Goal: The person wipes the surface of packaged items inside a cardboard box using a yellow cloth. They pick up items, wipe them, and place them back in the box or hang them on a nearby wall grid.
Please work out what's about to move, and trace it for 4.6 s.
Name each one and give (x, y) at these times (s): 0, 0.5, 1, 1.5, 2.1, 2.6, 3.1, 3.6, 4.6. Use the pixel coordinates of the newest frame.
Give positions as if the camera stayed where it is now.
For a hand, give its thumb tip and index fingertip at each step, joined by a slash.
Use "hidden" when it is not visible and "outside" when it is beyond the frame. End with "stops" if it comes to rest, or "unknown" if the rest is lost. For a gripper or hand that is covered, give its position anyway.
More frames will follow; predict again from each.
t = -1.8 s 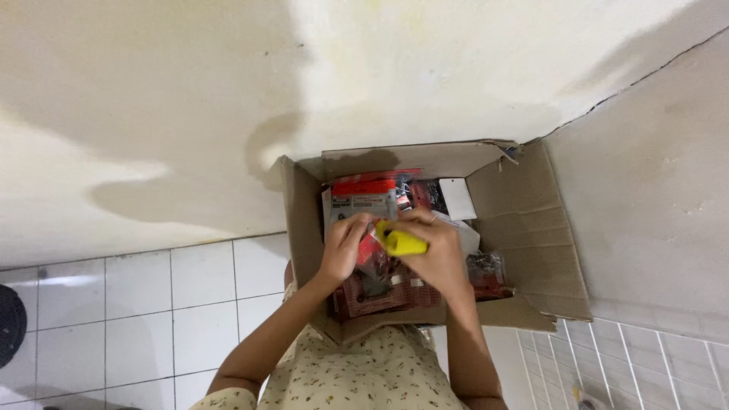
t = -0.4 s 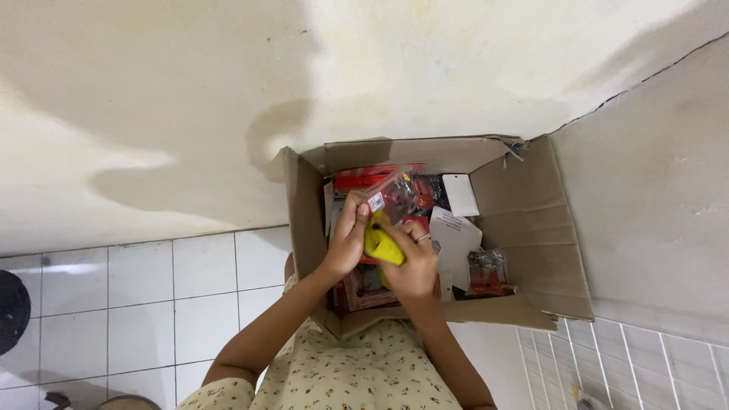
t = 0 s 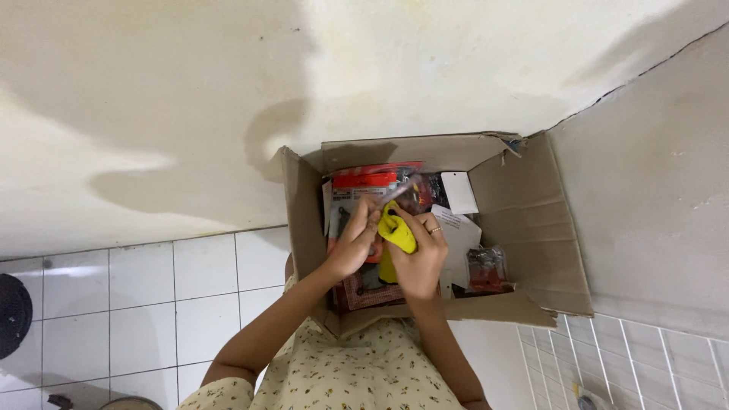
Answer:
yellow cloth: (395, 233) (397, 234) (388, 240) (385, 244) (399, 240) (401, 238) (429, 234) (421, 229) (424, 236)
clear and red packet of rollers: (401, 196) (396, 196) (397, 194) (396, 198) (402, 200) (391, 200) (385, 223) (384, 227) (378, 243)
left hand: (370, 211)/(378, 210) (373, 213)/(374, 220) (369, 211)/(370, 218) (367, 212)/(370, 218) (369, 215)/(373, 221) (358, 210)/(362, 218) (361, 213)/(363, 223) (360, 209)/(359, 220) (367, 215)/(368, 224)
right hand: (392, 235)/(398, 206) (394, 235)/(399, 209) (385, 237)/(393, 214) (383, 248)/(386, 220) (390, 240)/(397, 212) (396, 243)/(400, 215) (426, 236)/(424, 209) (424, 230)/(424, 207) (417, 240)/(416, 217)

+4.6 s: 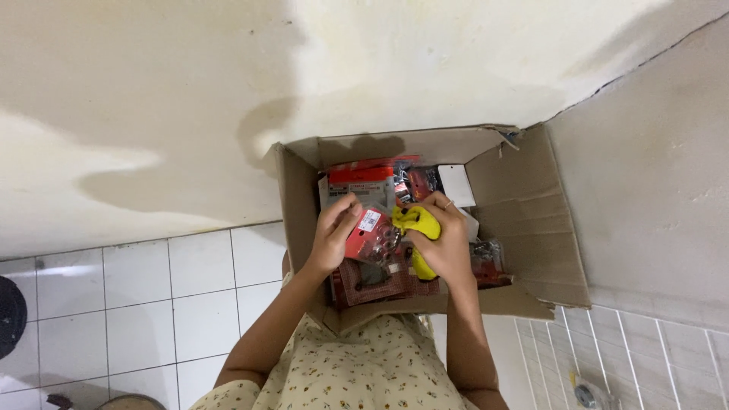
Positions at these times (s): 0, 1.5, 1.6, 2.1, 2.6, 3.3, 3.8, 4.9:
yellow cloth: (418, 228) (405, 225) (395, 223) (370, 243) (367, 249) (417, 233) (394, 232) (400, 230)
clear and red packet of rollers: (372, 237) (372, 228) (370, 228) (367, 205) (385, 202) (378, 198) (388, 207) (372, 238)
left hand: (360, 209)/(361, 218) (359, 204)/(359, 212) (360, 202)/(362, 206) (331, 191)/(338, 204) (346, 194)/(356, 197) (334, 189)/(354, 189) (368, 207)/(370, 215) (353, 206)/(361, 218)
right hand: (412, 233)/(410, 209) (401, 223)/(408, 199) (394, 225)/(394, 203) (369, 239)/(371, 218) (362, 252)/(365, 228) (410, 234)/(415, 214) (391, 232)/(398, 209) (397, 233)/(392, 206)

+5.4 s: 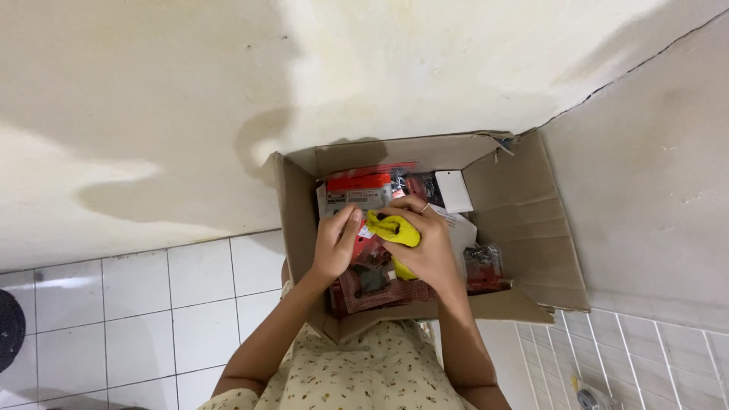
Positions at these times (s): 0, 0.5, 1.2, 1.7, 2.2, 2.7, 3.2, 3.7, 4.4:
yellow cloth: (395, 231) (397, 228) (401, 239) (406, 234) (395, 236) (390, 240) (400, 239) (396, 249) (379, 247)
clear and red packet of rollers: (371, 241) (362, 236) (360, 222) (356, 225) (368, 239) (356, 218) (362, 222) (360, 209) (379, 195)
left hand: (360, 214)/(361, 223) (338, 210)/(344, 228) (322, 204)/(328, 221) (319, 203)/(327, 222) (354, 216)/(349, 231) (317, 198)/(327, 217) (324, 204)/(334, 221) (319, 197)/(334, 211) (346, 208)/(355, 215)
right hand: (385, 241)/(384, 210) (391, 234)/(390, 206) (396, 239)/(396, 214) (404, 238)/(402, 211) (381, 239)/(387, 218) (383, 242)/(391, 215) (396, 237)/(398, 218) (398, 247)/(403, 235) (373, 251)/(377, 223)

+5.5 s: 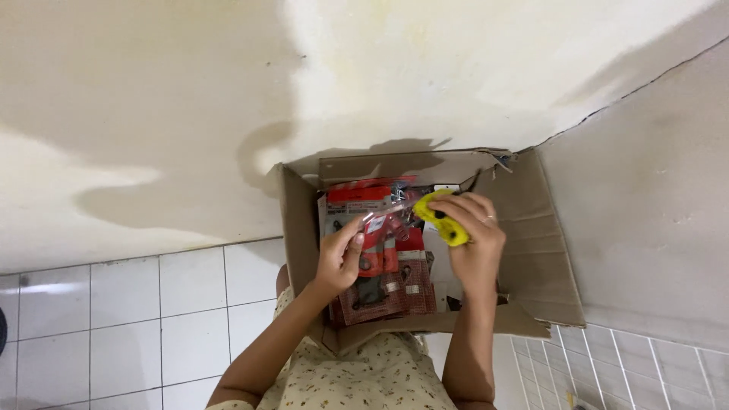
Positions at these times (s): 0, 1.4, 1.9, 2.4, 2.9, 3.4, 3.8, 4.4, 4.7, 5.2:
yellow cloth: (442, 219) (411, 236) (415, 233) (417, 234) (389, 246) (380, 255) (378, 256) (376, 265) (384, 275) (438, 267)
clear and red packet of rollers: (385, 221) (380, 217) (383, 223) (388, 221) (390, 204) (377, 201) (374, 198) (379, 215) (378, 228) (359, 206)
left hand: (363, 235)/(368, 212) (353, 225)/(359, 211) (358, 224)/(365, 212) (366, 227)/(376, 218) (360, 224)/(364, 213) (354, 220)/(362, 212) (347, 219)/(351, 206) (319, 212)/(349, 217) (343, 205)/(380, 207) (335, 211)/(358, 195)
right hand: (442, 216)/(434, 201) (418, 244)/(408, 213) (412, 234)/(412, 208) (412, 230)/(417, 205) (384, 242)/(391, 219) (371, 254)/(378, 231) (372, 255)/(379, 228) (363, 268)/(368, 239) (372, 280)/(370, 260) (477, 241)/(455, 219)

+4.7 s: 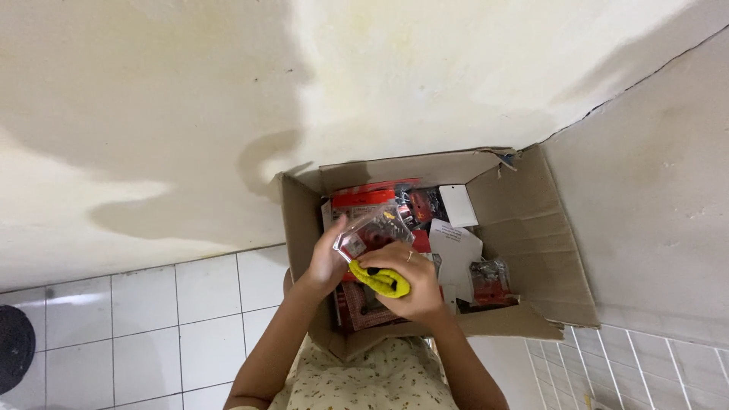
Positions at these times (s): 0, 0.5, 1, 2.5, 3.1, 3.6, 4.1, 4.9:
yellow cloth: (382, 279) (436, 269) (436, 243) (391, 238) (379, 244) (355, 253) (362, 247) (384, 256)
clear and red packet of rollers: (374, 232) (355, 211) (363, 213) (376, 232) (358, 244) (347, 221) (341, 231) (356, 228)
left hand: (338, 211)/(375, 211) (330, 217)/(353, 200) (336, 211)/(354, 177) (354, 240)/(383, 207) (336, 235)/(364, 203) (314, 224)/(349, 188) (314, 245)/(342, 198) (311, 206)/(322, 200)
right hand: (370, 284)/(367, 265) (473, 241)/(451, 219) (446, 230)/(444, 216) (393, 227)/(395, 228) (394, 230)/(391, 230) (347, 253)/(355, 243) (366, 230)/(368, 231) (371, 249)/(389, 226)

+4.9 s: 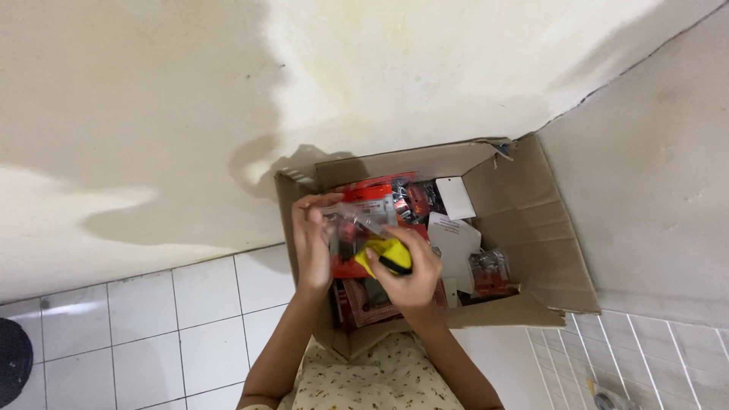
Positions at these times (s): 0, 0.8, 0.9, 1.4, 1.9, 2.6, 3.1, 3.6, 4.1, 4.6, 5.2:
yellow cloth: (384, 256) (365, 223) (341, 251) (361, 256) (363, 283) (386, 349) (386, 349) (386, 349) hidden hidden hidden
clear and red packet of rollers: (355, 229) (344, 251) (337, 237) (340, 249) (348, 239) (383, 309) outside outside outside outside outside
left hand: (309, 208)/(320, 201) (313, 236)/(357, 200) (314, 235)/(354, 195) (313, 238)/(361, 195) (319, 231)/(369, 199) (354, 297)/(381, 295) (395, 376)/(408, 389) outside outside outside outside
right hand: (371, 250)/(388, 226) (357, 219)/(370, 205) (328, 253)/(344, 235) (359, 254)/(367, 244) (354, 289)/(363, 271) (409, 345)/(409, 330) outside outside outside outside unknown

